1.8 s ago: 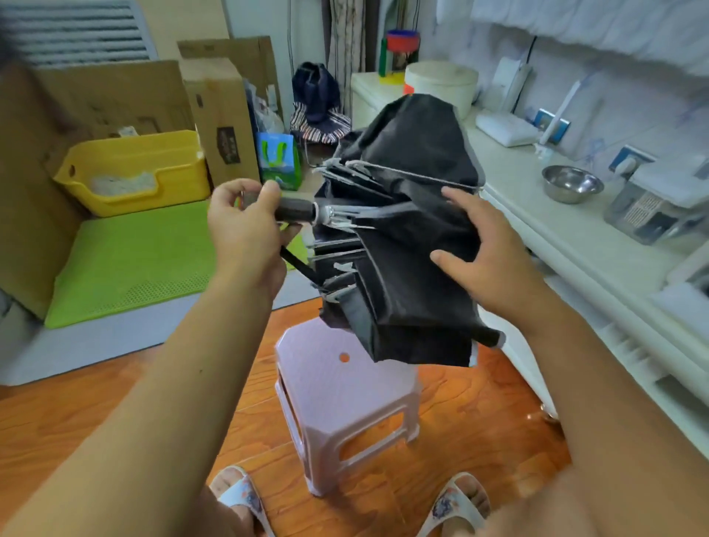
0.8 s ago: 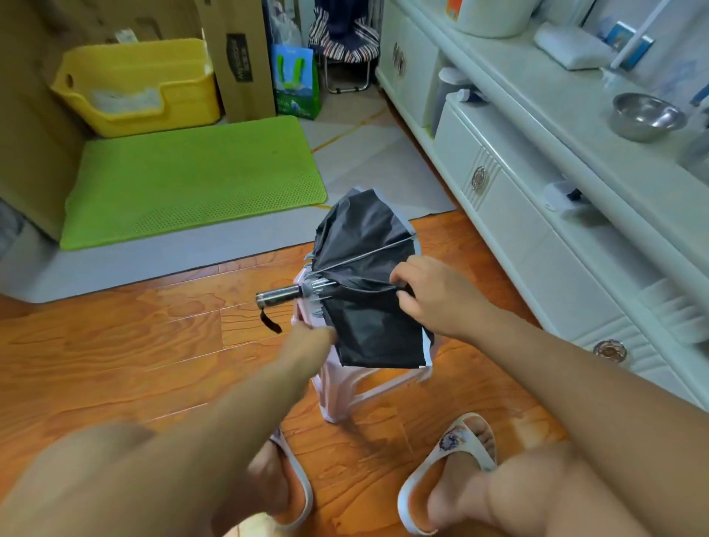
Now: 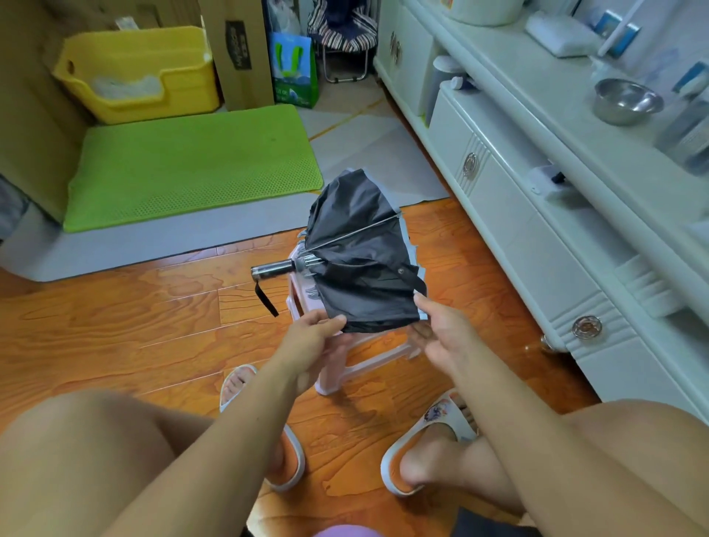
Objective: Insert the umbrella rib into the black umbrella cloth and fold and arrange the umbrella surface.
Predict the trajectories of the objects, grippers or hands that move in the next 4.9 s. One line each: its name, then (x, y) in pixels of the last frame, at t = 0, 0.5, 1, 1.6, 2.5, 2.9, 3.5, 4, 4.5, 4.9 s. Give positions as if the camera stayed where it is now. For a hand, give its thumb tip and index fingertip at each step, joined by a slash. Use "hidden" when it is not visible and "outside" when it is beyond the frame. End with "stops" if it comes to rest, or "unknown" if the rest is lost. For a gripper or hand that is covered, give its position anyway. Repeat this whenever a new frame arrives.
left hand: (345, 322)/(348, 315) (327, 336)/(325, 332) (351, 331)/(352, 330) (356, 350)/(356, 346) (345, 347)/(350, 348) (321, 313)/(311, 323) (333, 240)/(339, 260) (332, 233)/(332, 211) (348, 262)/(345, 262) (344, 253)/(336, 238)
right hand: (409, 300)/(408, 299) (414, 313)/(416, 314) (412, 304)/(415, 305) (424, 331)/(423, 331) (429, 348)/(424, 342) (419, 295)/(416, 274) (390, 280)/(377, 271) (409, 226)/(399, 235) (424, 217)/(409, 228) (423, 213)/(405, 224)

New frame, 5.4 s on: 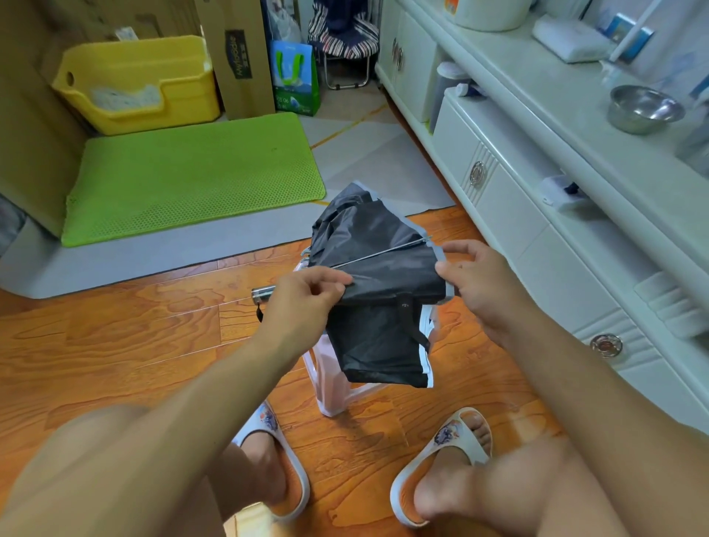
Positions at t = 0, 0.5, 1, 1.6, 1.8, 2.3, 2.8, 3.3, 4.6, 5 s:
black folding umbrella: (371, 283) (371, 286) (373, 292) (366, 289) (365, 285) (365, 285) (366, 286) (364, 285) (355, 282) (358, 280)
left hand: (337, 281)/(351, 279) (337, 297)/(345, 294) (345, 292)/(351, 294) (350, 350)/(348, 343) (349, 348)/(336, 331) (343, 350)/(339, 343) (341, 360)/(341, 360) (341, 366)/(347, 362) (344, 363)/(355, 363) (354, 369)/(352, 350)
right hand: (436, 262)/(436, 246) (388, 349)/(412, 323) (419, 304)/(416, 301) (412, 437)/(415, 439) (401, 406)/(409, 394) (423, 354)/(426, 352) (425, 359)/(432, 344) (406, 358)/(412, 358) (433, 338)/(432, 338) (433, 331)/(431, 329)

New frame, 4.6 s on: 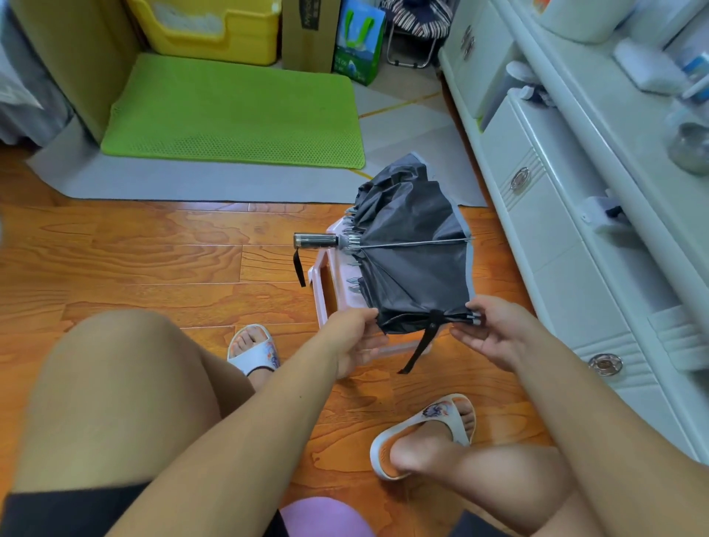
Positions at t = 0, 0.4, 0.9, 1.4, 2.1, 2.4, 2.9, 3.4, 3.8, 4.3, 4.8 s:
left hand: (375, 315)/(384, 318) (385, 321)/(384, 305) (385, 334)/(382, 312) (373, 333)/(362, 319) (376, 326)/(365, 290) (371, 325)/(365, 301) (371, 332)/(373, 323) (380, 334)/(389, 331) (378, 324)/(378, 320) (376, 344)/(377, 338) (365, 237)/(363, 247)
right hand: (465, 310)/(465, 309) (466, 305)/(464, 302) (461, 317)/(458, 311) (473, 302)/(465, 307) (440, 334)/(435, 332) (438, 325)/(435, 324) (475, 299)/(475, 295) (440, 341)/(436, 342) (443, 344)/(436, 341) (456, 347)/(459, 337) (481, 272)/(478, 259)

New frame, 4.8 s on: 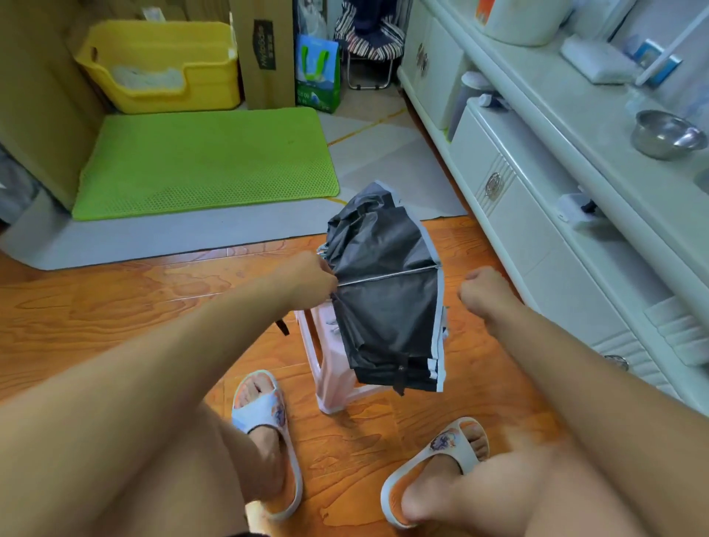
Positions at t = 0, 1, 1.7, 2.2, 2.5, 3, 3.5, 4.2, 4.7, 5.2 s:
black folding umbrella: (383, 282) (388, 267) (387, 270) (388, 267) (388, 268) (386, 265) (382, 272) (372, 274) (376, 268) (381, 289)
left hand: (331, 280)/(331, 289) (360, 269)/(349, 269) (351, 228)/(347, 236) (348, 229)/(350, 215) (350, 232)/(355, 202) (349, 222)/(353, 220) (358, 322)/(362, 323) (299, 283)/(290, 257) (297, 270)/(293, 259) (290, 295)/(301, 283)
right hand: (460, 294)/(456, 279) (432, 194)/(433, 189) (437, 190)/(430, 182) (447, 185)/(442, 178) (449, 184)/(443, 176) (428, 218)/(428, 196) (446, 332)/(430, 332) (375, 239)/(371, 231) (349, 241)/(346, 206) (380, 273)/(375, 226)

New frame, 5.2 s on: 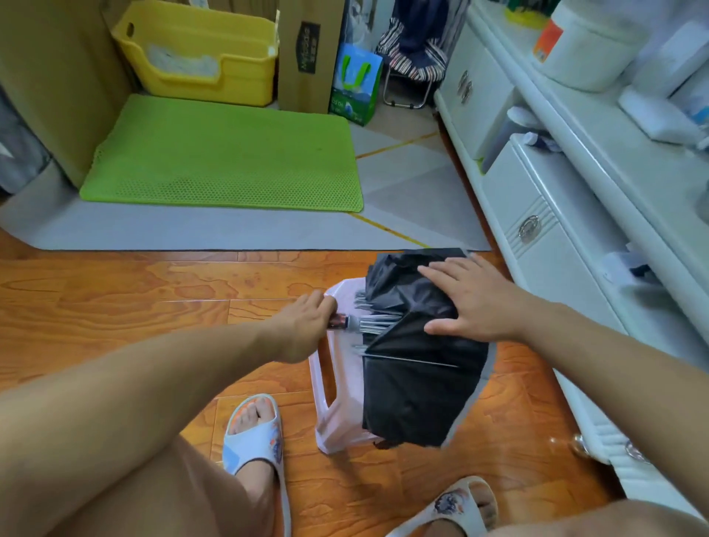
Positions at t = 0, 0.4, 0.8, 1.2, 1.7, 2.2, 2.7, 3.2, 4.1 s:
black folding umbrella: (419, 339) (424, 334) (439, 339) (453, 347) (455, 344) (447, 344) (446, 345) (445, 345) (452, 349)
left hand: (312, 327)/(326, 315) (344, 313)/(347, 288) (425, 316)/(413, 302) (418, 319)/(421, 316) (425, 306)/(406, 258) (442, 296)/(430, 310) (425, 316)/(411, 319) (424, 303)/(432, 316) (414, 304)/(414, 278)
right hand: (425, 325)/(420, 266) (464, 299)/(486, 264) (497, 264)/(499, 242) (531, 275)/(519, 266) (514, 286)/(509, 257) (518, 282)/(511, 273) (519, 276)/(516, 267) (517, 278)/(512, 269) (544, 278)/(542, 253)

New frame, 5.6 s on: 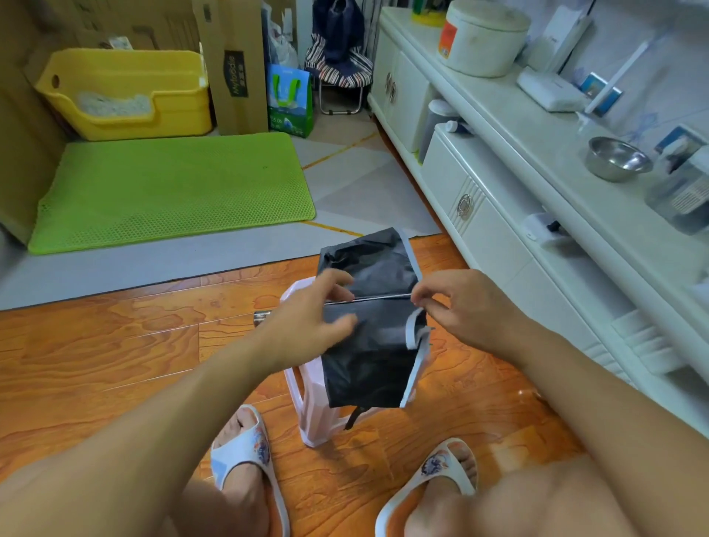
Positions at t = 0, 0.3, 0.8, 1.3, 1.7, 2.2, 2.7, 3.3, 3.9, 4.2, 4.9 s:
left hand: (354, 318)/(357, 288) (334, 389)/(349, 328) (331, 417)/(342, 399) (319, 287)/(315, 298) (337, 304)/(340, 260) (341, 275)/(333, 248) (344, 268)/(348, 283) (341, 268)/(333, 236) (334, 262)/(333, 251) (329, 258)/(330, 253) (334, 284)/(332, 280)
right hand: (418, 301)/(410, 301) (439, 333)/(444, 338) (411, 400)/(411, 407) (397, 231)/(410, 232) (420, 230)/(414, 220) (427, 238)/(416, 233) (422, 230)/(412, 223) (431, 220)/(420, 215) (420, 217)/(414, 207) (420, 233)/(415, 214) (418, 260)/(412, 258)

